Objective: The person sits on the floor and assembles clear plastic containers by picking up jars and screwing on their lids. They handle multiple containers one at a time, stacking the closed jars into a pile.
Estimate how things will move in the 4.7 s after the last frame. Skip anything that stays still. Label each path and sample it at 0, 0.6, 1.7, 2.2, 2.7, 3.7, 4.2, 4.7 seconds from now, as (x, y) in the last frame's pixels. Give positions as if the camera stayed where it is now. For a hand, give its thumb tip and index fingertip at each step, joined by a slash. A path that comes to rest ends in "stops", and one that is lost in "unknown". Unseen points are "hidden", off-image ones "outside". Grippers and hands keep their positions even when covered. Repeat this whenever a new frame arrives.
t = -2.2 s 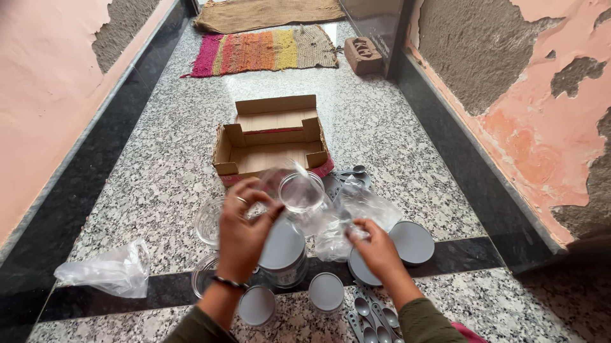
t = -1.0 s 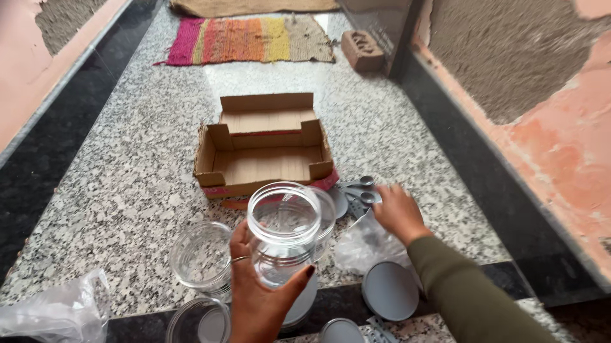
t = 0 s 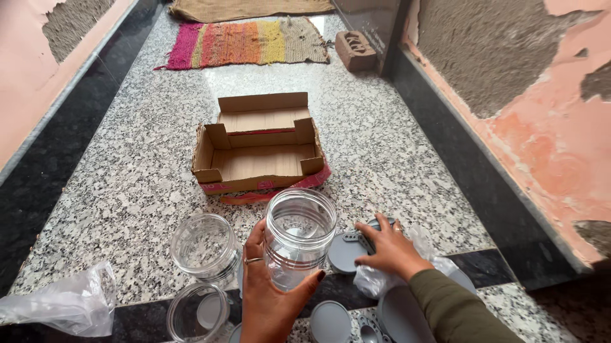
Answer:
clear plastic jar: (298, 238) (314, 253) (309, 287) (300, 275) (299, 285) (294, 283) (295, 282) (307, 259)
grey screw lid: (346, 252) (362, 270) (361, 263) (360, 261) (353, 272) (349, 273) (351, 276) (363, 256)
bunch of grey spoons: (368, 233) (367, 241) hidden hidden (368, 219) stops
left hand: (321, 273)/(266, 220) (340, 293)/(281, 228) (314, 331)/(284, 261) (295, 276)/(258, 237) (297, 295)/(257, 241) (288, 291)/(253, 240) (289, 288)/(256, 240) (312, 307)/(250, 235)
right hand: (359, 264)/(357, 223) (390, 261)/(381, 214) (386, 307)/(341, 221) (380, 303)/(352, 216) (365, 265)/(341, 256) (360, 268)/(335, 233) (363, 269)/(336, 222) (372, 243)/(354, 228)

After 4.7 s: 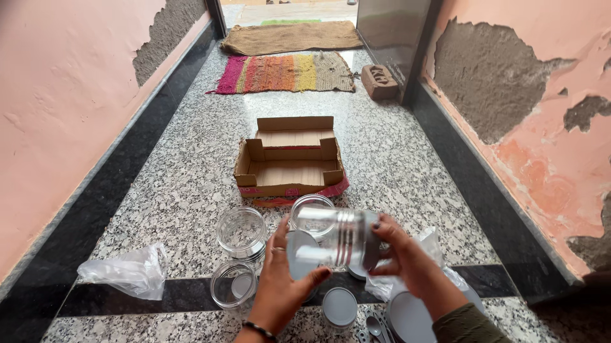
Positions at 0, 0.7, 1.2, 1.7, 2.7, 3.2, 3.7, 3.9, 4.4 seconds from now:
clear plastic jar: (327, 238) (311, 208) (314, 216) (320, 222) stops
grey screw lid: (371, 241) (318, 195) (316, 207) (320, 214) stops
grey screw lid: (357, 272) (357, 272) (357, 272) (357, 272) (357, 251) (359, 237) (374, 272) (393, 263) (422, 249)
left hand: (328, 271)/(284, 214) (307, 285)/(303, 249) (307, 286)/(302, 251) (302, 289)/(300, 250) (288, 276)/(298, 244) (289, 275)/(298, 242) (259, 297)/(241, 266) (242, 301)/(232, 298) (261, 302)/(245, 277)
right hand: (377, 226)/(365, 220) (318, 218)/(316, 173) (316, 226)/(316, 190) (370, 252)/(366, 238) (352, 272)/(355, 249) (356, 248)/(368, 211) (399, 259)/(386, 245) (417, 251)/(403, 243) (439, 240)/(426, 229)

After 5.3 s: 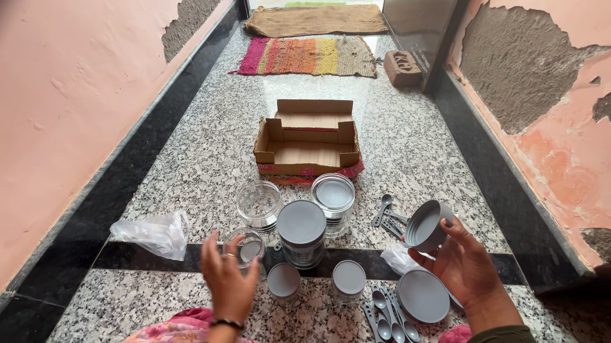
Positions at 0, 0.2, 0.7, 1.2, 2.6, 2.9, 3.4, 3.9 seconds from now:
clear plastic jar: (246, 250) (242, 250) (276, 261) (349, 286) (322, 290) (315, 291) (319, 297) (272, 265)
grey screw lid: (429, 226) (431, 226) (370, 253) (388, 275) (367, 279) (354, 288) (360, 296) (349, 311)
left hand: (260, 260)/(244, 239) (251, 266)/(237, 264) (285, 273)/(267, 273) (372, 318)/(320, 259) (316, 287)/(295, 255) (289, 270)/(295, 264) (294, 272)/(299, 266) (235, 263)/(261, 258)
right hand: (447, 223)/(430, 212) (449, 223)/(432, 213) (387, 246)/(368, 240) (407, 262)/(373, 258) (367, 285)/(361, 239) (357, 320)/(343, 245) (356, 284)/(364, 271) (352, 342)/(339, 284)

